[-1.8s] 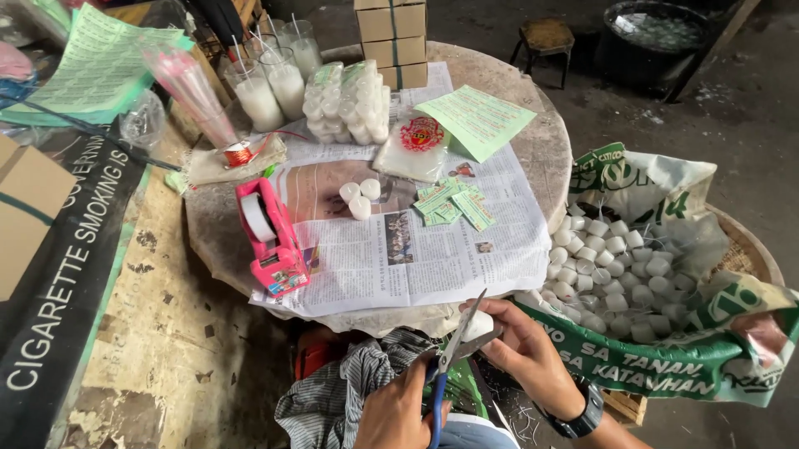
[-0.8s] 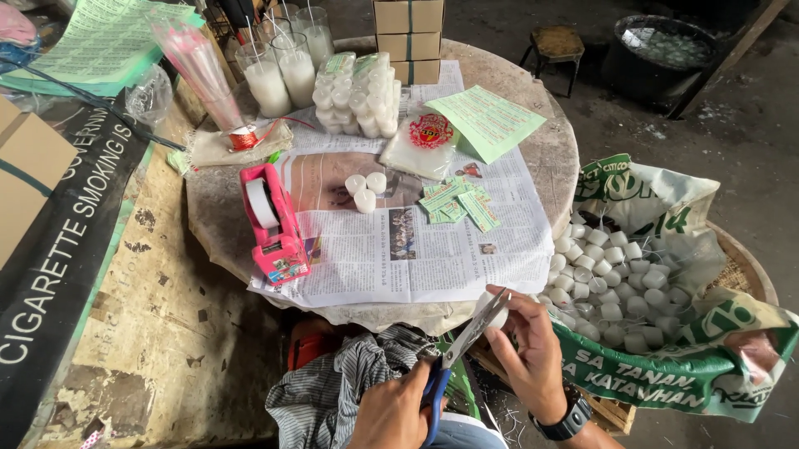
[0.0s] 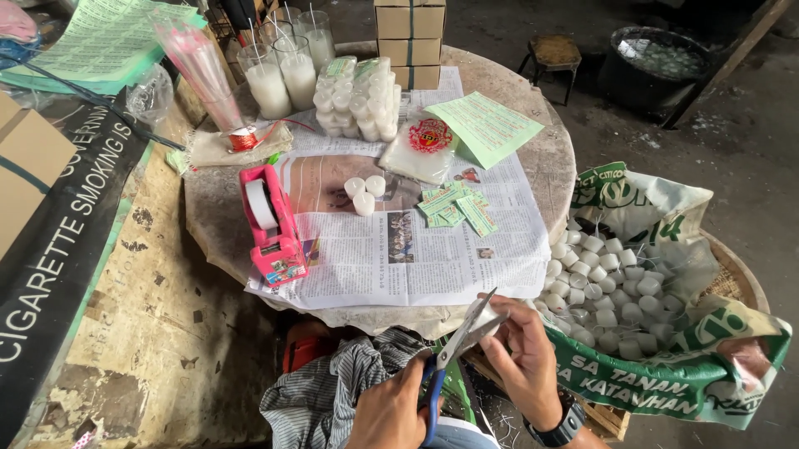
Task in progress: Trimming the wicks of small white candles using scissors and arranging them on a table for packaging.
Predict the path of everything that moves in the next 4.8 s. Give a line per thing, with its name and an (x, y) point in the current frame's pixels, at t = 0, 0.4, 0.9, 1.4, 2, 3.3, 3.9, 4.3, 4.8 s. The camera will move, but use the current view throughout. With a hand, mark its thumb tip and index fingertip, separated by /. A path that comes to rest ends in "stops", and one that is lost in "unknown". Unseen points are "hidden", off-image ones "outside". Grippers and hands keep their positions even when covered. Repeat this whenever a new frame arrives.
blue-handled scissors: (443, 358) (445, 358) (445, 358) (447, 361) (440, 332) (443, 254) stops
gray striped cloth: (335, 389) (335, 389) (335, 389) (335, 389) (335, 389) (301, 407) (295, 406) stops
small white candle: (484, 317) (492, 316) (492, 314) (498, 315) (502, 307) (403, 379) (409, 373) (406, 361) (402, 369)
left hand: (440, 399)/(428, 362) (438, 397)/(430, 372) (438, 397)/(426, 371) (438, 403)/(430, 368) (447, 372)/(425, 349) (374, 363)/(371, 355) (383, 369)/(372, 356) (363, 360)/(365, 348) (377, 368)/(382, 366)
right hand: (488, 338)/(496, 313) (487, 334)/(506, 321) (494, 334)/(503, 321) (497, 334)/(514, 323) (505, 326)/(520, 298) (395, 395)/(396, 363) (403, 390)/(402, 357) (400, 382)/(397, 345) (375, 388)/(377, 352)

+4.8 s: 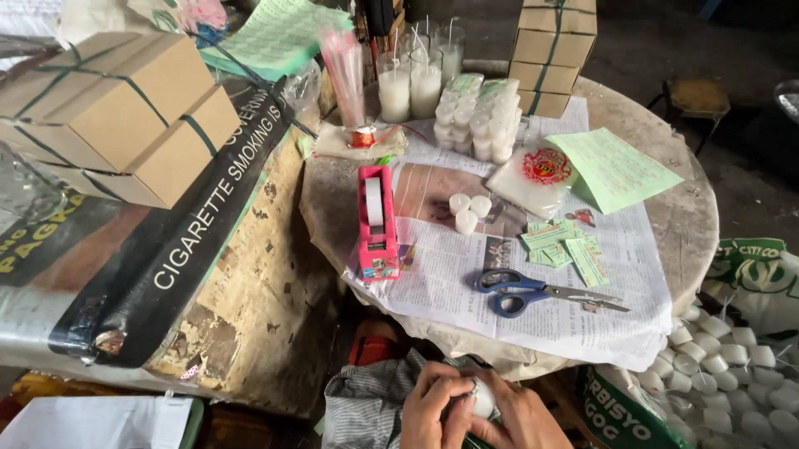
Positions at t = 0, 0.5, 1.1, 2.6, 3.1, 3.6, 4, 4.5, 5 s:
gray striped cloth: (372, 402) (365, 407) (413, 407) (435, 404) stops
small white candle: (479, 398) (458, 369) (517, 266) (481, 219) stops
left hand: (470, 393)/(472, 392) (436, 361)/(447, 347) (468, 430)/(469, 434) (443, 377)/(451, 403) (438, 372)/(448, 394) (437, 420)/(449, 413) (536, 286)/(528, 271) (522, 302)/(509, 297) (541, 288)/(528, 281)
right hand: (456, 411)/(460, 373) (453, 381)/(450, 353) (506, 278)/(519, 254) unknown

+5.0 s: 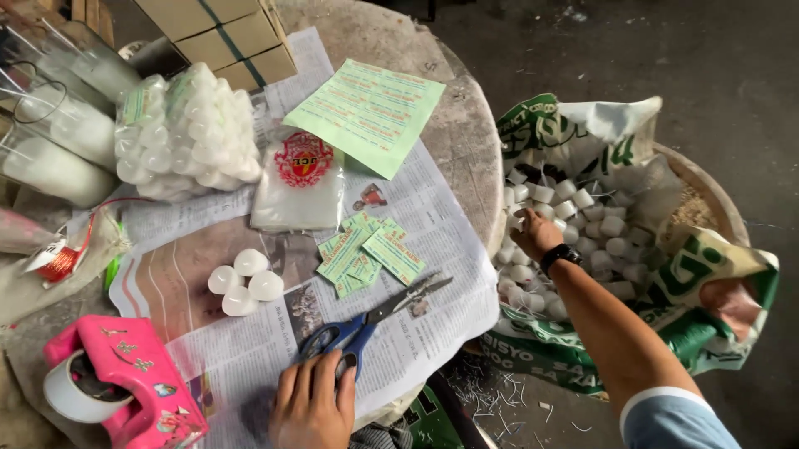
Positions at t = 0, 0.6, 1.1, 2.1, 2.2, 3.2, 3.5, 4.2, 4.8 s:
blue-handled scissors: (362, 324) (380, 306) (365, 347) outside outside outside outside outside outside
small white candle: (516, 222) (578, 316) outside outside outside outside outside outside outside
left hand: (352, 367)/(339, 357) (354, 351)/(349, 310) (336, 410)/(349, 374) outside outside outside outside outside outside
right hand: (512, 230)/(519, 212) (604, 331)/(573, 315) outside/(530, 421) outside outside outside outside outside outside

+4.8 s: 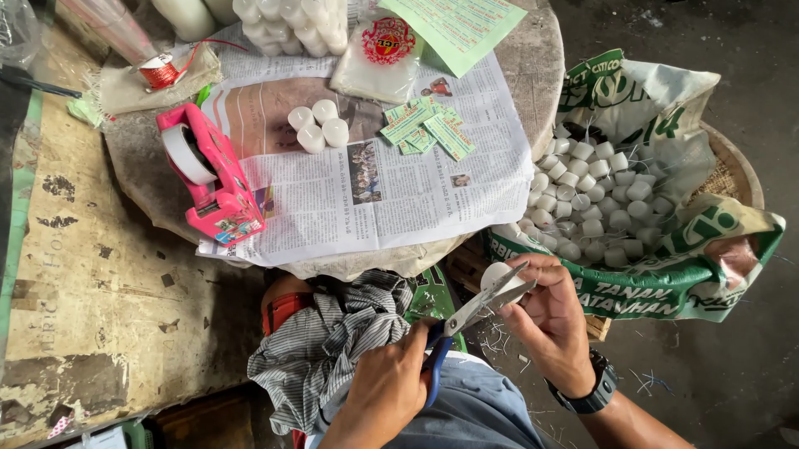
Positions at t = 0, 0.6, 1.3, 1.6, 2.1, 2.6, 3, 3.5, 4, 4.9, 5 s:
blue-handled scissors: (451, 327) (455, 330) (431, 302) (414, 210) (406, 197) stops
gray striped cloth: (321, 347) (321, 347) (321, 347) (321, 347) (342, 363) (290, 353) (293, 350) (292, 365) (309, 362) (380, 323) (380, 323)
small white candle: (501, 282) (512, 279) (513, 274) (513, 278) (476, 291) (393, 314) (409, 302) (397, 321) (364, 318) (319, 158) (319, 158)
left hand: (434, 356)/(431, 327) (433, 367)/(433, 329) (428, 334)/(412, 313) (385, 236)/(397, 207) (407, 309)/(383, 304) (371, 324)/(365, 316) (327, 330)/(330, 319) (378, 341)/(382, 326) (343, 313)/(357, 303) (366, 295)/(372, 286) (385, 256)/(381, 242)
right hand: (507, 306)/(520, 278) (516, 296)/(530, 284) (519, 293)/(535, 265) (531, 288)/(526, 263) (484, 310)/(479, 280) (387, 333)/(385, 310) (419, 313)/(404, 295) (393, 330)/(379, 301) (356, 339)/(349, 324) (426, 195)/(424, 192) (507, 192)/(504, 190)

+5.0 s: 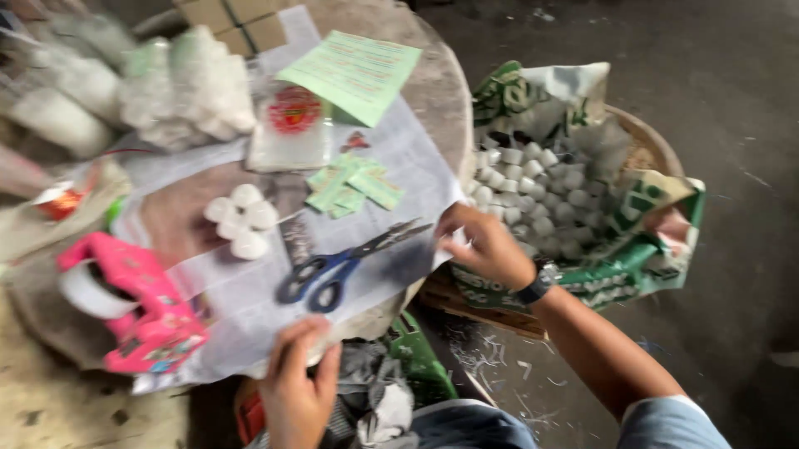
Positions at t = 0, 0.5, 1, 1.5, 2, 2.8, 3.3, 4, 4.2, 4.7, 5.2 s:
blue-handled scissors: (347, 259) (347, 259) (356, 258) (343, 366) (397, 374) (403, 373) (407, 354) (406, 356) (402, 365) (392, 362) (390, 364)
small white candle: hidden hidden hidden (476, 272) (451, 324) (469, 312) (439, 332) (431, 324) (437, 319) (426, 329) (430, 323)
left hand: (332, 344)/(325, 329) (352, 266)/(347, 250) (339, 302)/(328, 264) (345, 363)/(355, 343) (375, 380)/(393, 386) (419, 429)/(381, 377) (405, 411)/(377, 374) (414, 391)/(397, 378) (399, 394)/(373, 357) (365, 412)/(353, 355) (377, 399)/(362, 365)
right hand: (437, 243)/(436, 237) (555, 208)/(560, 206) (540, 209)/(544, 197) (492, 289)/(474, 255) (469, 343)/(454, 310) (485, 331)/(471, 297) (453, 351)/(441, 313) (448, 341)/(438, 311) (458, 315)/(433, 305) (445, 349)/(427, 313) (448, 333)/(429, 308)

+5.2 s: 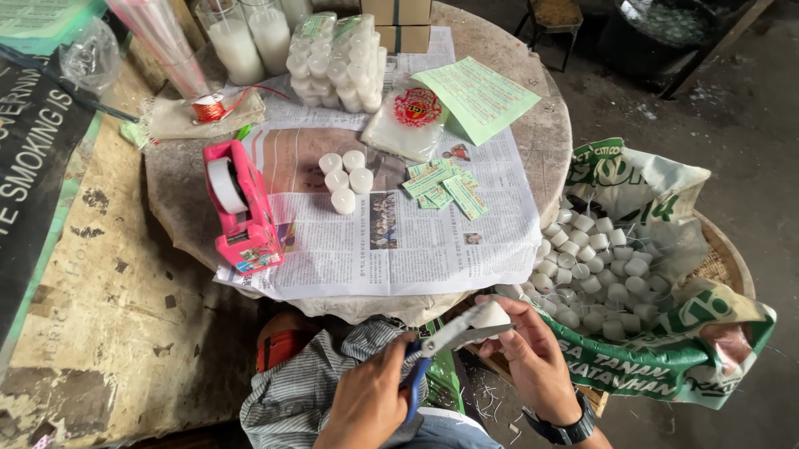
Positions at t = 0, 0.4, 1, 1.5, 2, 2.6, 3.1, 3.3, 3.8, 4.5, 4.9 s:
blue-handled scissors: (428, 348) (432, 345) (420, 335) (415, 309) (432, 245) stops
gray striped cloth: (312, 384) (312, 384) (312, 384) (312, 384) (312, 384) (286, 401) (291, 395) (304, 390) (286, 403) (312, 382) (363, 361)
small white candle: (491, 318) (488, 317) (493, 315) (493, 313) (493, 315) (422, 347) (429, 361) (424, 356) (405, 295) (380, 219) (367, 195)
left hand: (410, 371)/(408, 336) (402, 376)/(405, 321) (391, 373)/(395, 315) (404, 336)/(392, 306) (403, 275)/(423, 251) (368, 373)/(355, 355) (358, 378)/(365, 363) (396, 396)/(401, 362) (379, 375)/(381, 357) (343, 372)/(351, 356) (390, 384)/(395, 365)
right hand: (507, 330)/(491, 307) (499, 340)/(495, 309) (513, 321)/(487, 296) (511, 320)/(490, 295) (497, 329)/(494, 295) (426, 366)/(424, 334) (443, 368)/(423, 346) (430, 360)/(415, 345) (377, 378)/(377, 337) (367, 235)/(372, 195) (367, 208)/(365, 185)

